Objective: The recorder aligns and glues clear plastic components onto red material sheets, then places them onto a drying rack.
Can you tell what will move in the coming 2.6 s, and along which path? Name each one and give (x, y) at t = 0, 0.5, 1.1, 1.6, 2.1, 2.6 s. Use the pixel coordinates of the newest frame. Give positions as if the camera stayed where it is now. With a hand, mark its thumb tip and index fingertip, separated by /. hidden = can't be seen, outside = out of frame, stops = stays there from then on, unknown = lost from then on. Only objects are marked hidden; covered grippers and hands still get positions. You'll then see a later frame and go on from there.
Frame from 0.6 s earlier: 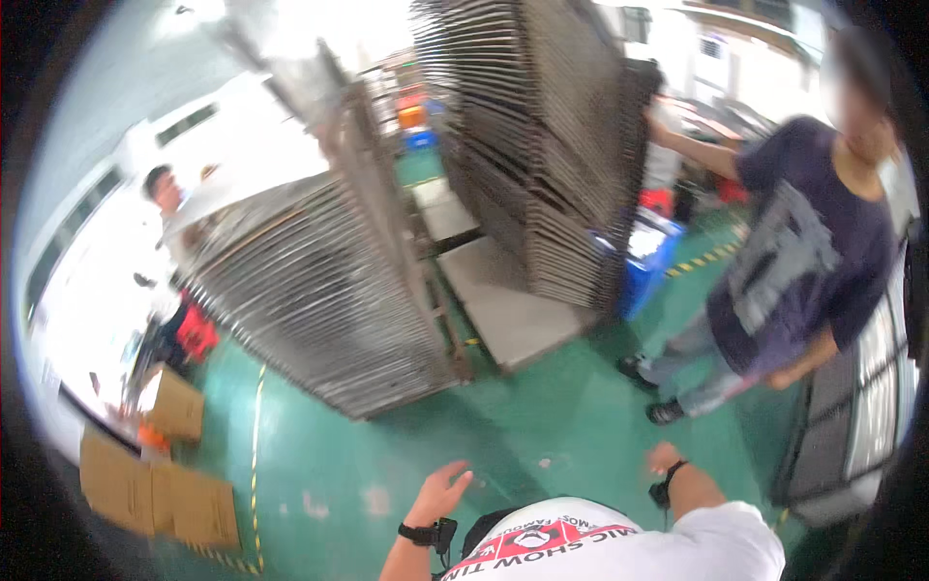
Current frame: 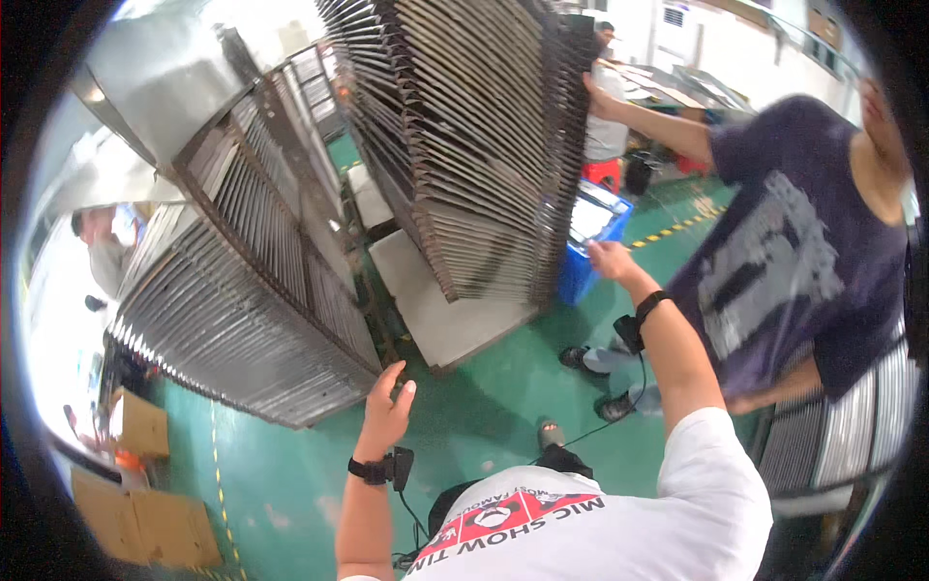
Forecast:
tall dark metal drying rack: (476, 174) (493, 166) (515, 132) (496, 150) (549, 188) (577, 274)
left hand: (411, 383)/(403, 364) (410, 254)/(382, 251) (433, 178)/(422, 188) (409, 240)/(411, 247) (432, 322)/(417, 307) (402, 420)/(381, 393)
right hand: (589, 241)/(591, 257) (624, 147)/(614, 147) (630, 150)/(620, 154) (645, 175)/(633, 187) (706, 228)/(693, 224) (740, 308)/(726, 300)

